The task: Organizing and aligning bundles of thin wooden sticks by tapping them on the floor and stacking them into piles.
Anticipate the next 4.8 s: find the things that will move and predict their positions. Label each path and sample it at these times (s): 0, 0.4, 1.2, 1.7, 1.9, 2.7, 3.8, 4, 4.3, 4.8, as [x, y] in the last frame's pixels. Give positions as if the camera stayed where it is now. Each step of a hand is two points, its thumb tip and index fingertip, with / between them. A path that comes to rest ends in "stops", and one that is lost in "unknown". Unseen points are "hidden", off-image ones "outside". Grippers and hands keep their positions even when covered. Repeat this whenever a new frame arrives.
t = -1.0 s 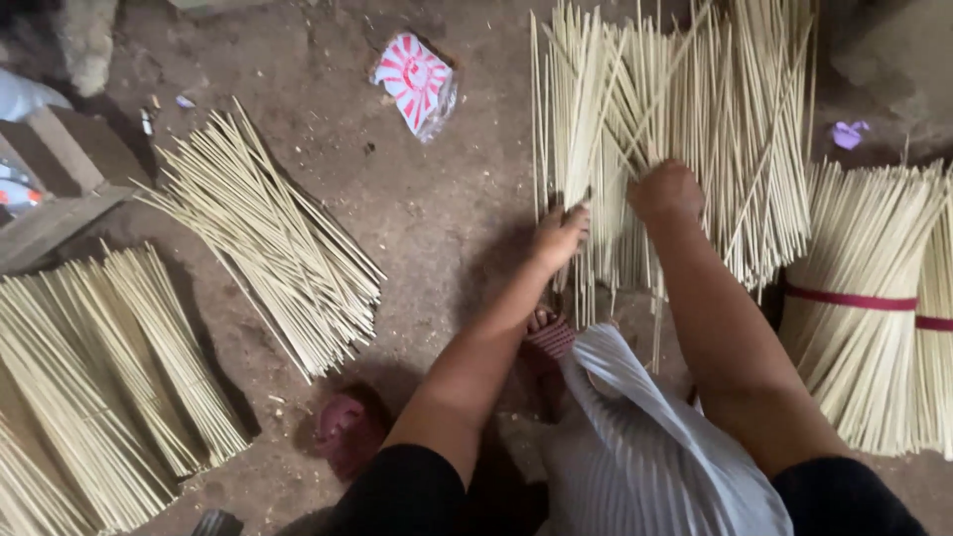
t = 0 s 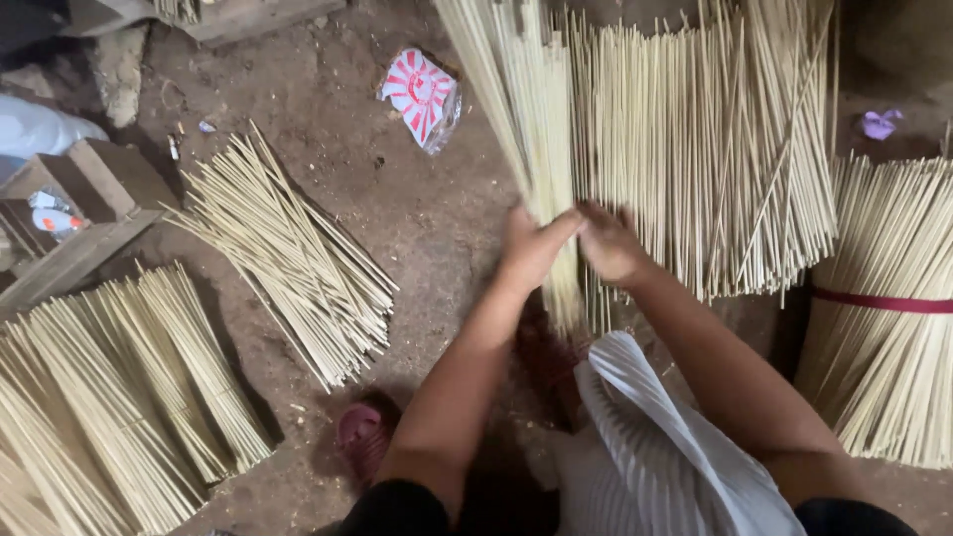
bundle of thin wooden sticks: [533, 156] [440, 210] [487, 278] [416, 230] [419, 255] [468, 276] [478, 265] stops
left hand: [575, 222]/[561, 210] [506, 184]/[452, 155] [500, 262]/[484, 217] [470, 233]/[432, 215] [441, 234]/[432, 226] [509, 331]/[507, 320] [499, 329]/[490, 312] stops
right hand: [582, 232]/[569, 203] [510, 282]/[543, 161] [437, 337]/[462, 186] [575, 250]/[564, 225] [595, 254]/[580, 232] [481, 367]/[489, 337] [496, 304]/[512, 292] [502, 303]/[517, 295] [504, 301]/[521, 294] [503, 302]/[515, 285]

